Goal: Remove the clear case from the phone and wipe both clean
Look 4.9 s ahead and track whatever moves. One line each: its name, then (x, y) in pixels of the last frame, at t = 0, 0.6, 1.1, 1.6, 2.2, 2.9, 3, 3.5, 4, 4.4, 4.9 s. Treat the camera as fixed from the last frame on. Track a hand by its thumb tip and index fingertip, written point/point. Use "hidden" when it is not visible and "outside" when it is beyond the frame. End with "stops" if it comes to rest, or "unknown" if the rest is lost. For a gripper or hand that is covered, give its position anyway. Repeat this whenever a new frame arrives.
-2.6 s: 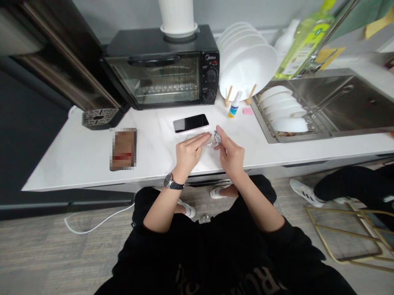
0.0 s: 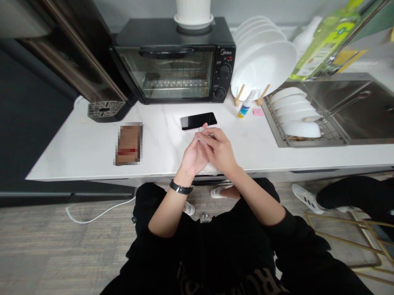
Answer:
small gray cleaning cloth: (202, 138) (211, 159) (203, 139) (208, 167) (205, 136) (208, 168) (214, 159) (209, 135) (199, 167) (215, 164) (211, 135)
left hand: (198, 133)/(210, 124) (192, 133)/(201, 121) (198, 135)/(206, 125) (190, 134)/(196, 124) (199, 135)/(206, 126) (193, 132)/(200, 123) (195, 132)/(201, 123) (199, 134)/(207, 125) (196, 134)/(202, 124) (195, 133)/(201, 123) (198, 133)/(207, 124)
right hand: (203, 142)/(194, 137) (214, 157)/(204, 155) (201, 137)/(193, 135) (211, 165)/(201, 163) (203, 133)/(196, 131) (212, 167)/(202, 164) (217, 158)/(209, 155) (211, 131)/(204, 128) (200, 165)/(192, 165) (215, 162)/(208, 160) (215, 131)/(208, 128)

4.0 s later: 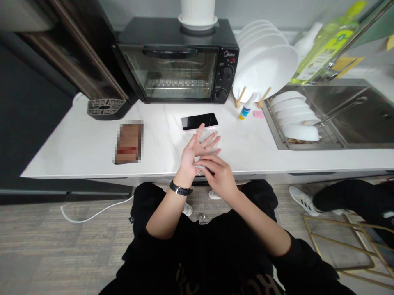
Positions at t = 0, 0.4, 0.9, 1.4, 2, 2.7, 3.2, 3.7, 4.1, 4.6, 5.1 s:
small gray cleaning cloth: (199, 168) (215, 165) (212, 136) (200, 159) (220, 147) (201, 159) (219, 155) (205, 139) (202, 174) (221, 154) (203, 143)
right hand: (200, 165)/(192, 165) (216, 163)/(208, 161) (215, 132)/(208, 129) (198, 157)/(190, 157) (220, 146)/(214, 143) (199, 157)/(192, 157) (220, 154)/(212, 152) (204, 138)/(196, 137) (202, 172)/(194, 172) (221, 151)/(214, 148) (202, 141)/(194, 139)

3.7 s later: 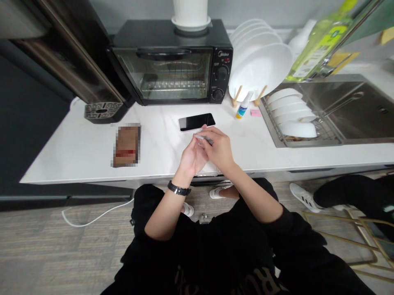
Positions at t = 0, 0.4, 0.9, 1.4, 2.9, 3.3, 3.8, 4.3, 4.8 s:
small gray cleaning cloth: (203, 139) (201, 174) (219, 154) (201, 143) (201, 161) (216, 170) (215, 136) (203, 172) (222, 154)
right hand: (201, 138)/(193, 137) (200, 172)/(193, 172) (219, 150)/(212, 148) (200, 141)/(192, 139) (200, 159)/(192, 159) (216, 168)/(207, 168) (217, 134)/(209, 131) (203, 169)/(194, 169) (221, 151)/(213, 148)

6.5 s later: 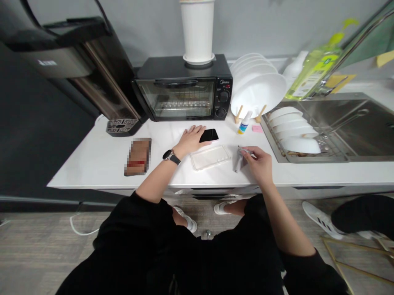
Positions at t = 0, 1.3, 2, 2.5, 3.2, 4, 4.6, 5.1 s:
pink smartphone: (203, 136) (204, 131) (202, 130) (202, 131) (203, 132) (195, 126) (205, 136) (197, 128)
small gray cleaning cloth: (238, 159) (202, 132) (212, 130) (206, 135) (213, 130) (207, 144) (211, 132) (205, 149)
left hand: (210, 142)/(206, 126) (198, 120)/(210, 121) (196, 117)/(205, 113) unknown
right hand: (242, 151)/(241, 150) (199, 130)/(192, 131) (211, 122)/(206, 122) (201, 125)/(195, 125) (209, 123)/(203, 121) (197, 139)/(193, 141) (207, 122)/(202, 121) (194, 144)/(190, 147)

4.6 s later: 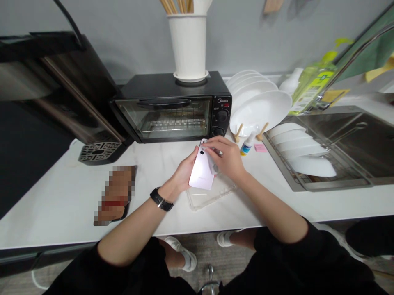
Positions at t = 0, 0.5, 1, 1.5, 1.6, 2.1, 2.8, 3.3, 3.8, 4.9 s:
pink smartphone: (204, 165) (194, 154) (201, 161) (201, 159) (201, 159) (198, 158) (200, 158) (201, 159) (209, 167) (209, 168)
small gray cleaning cloth: (211, 161) (205, 183) (215, 160) (206, 170) (204, 173) (214, 163) (204, 176) (217, 163) (213, 158) (216, 157)
left hand: (199, 147)/(213, 151) (183, 140)/(196, 135) (194, 144)/(206, 139) unknown
right hand: (206, 148)/(200, 147) (190, 177)/(186, 180) (207, 147)/(202, 146) (197, 158)/(190, 158) (193, 163)/(187, 165) (205, 152)/(199, 154) (192, 172)/(188, 175) (206, 155)/(202, 156) (209, 147)/(198, 147) (212, 144)/(204, 144)

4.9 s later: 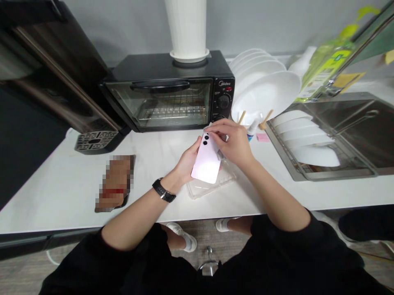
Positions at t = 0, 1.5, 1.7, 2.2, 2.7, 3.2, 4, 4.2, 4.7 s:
pink smartphone: (208, 157) (204, 153) (196, 144) (201, 149) (205, 151) (197, 144) (210, 157) (206, 152) (194, 145)
small gray cleaning cloth: (216, 146) (209, 156) (196, 166) (215, 148) (205, 158) (208, 160) (209, 152) (202, 162) (190, 174)
left hand: (201, 137)/(217, 140) (197, 134)/(211, 132) (185, 128)/(198, 121) (194, 132)/(206, 124) (195, 134)/(208, 128) (183, 129)/(198, 121) (203, 139)/(217, 132) (196, 135)/(210, 127) (179, 129)/(197, 121)
right hand: (211, 132)/(203, 132) (199, 144)/(193, 147) (192, 161)/(186, 168) (213, 135)/(204, 136) (197, 149)/(190, 152) (202, 154)/(196, 159) (204, 140)/(197, 140) (197, 152)/(189, 155) (195, 173)/(186, 178)

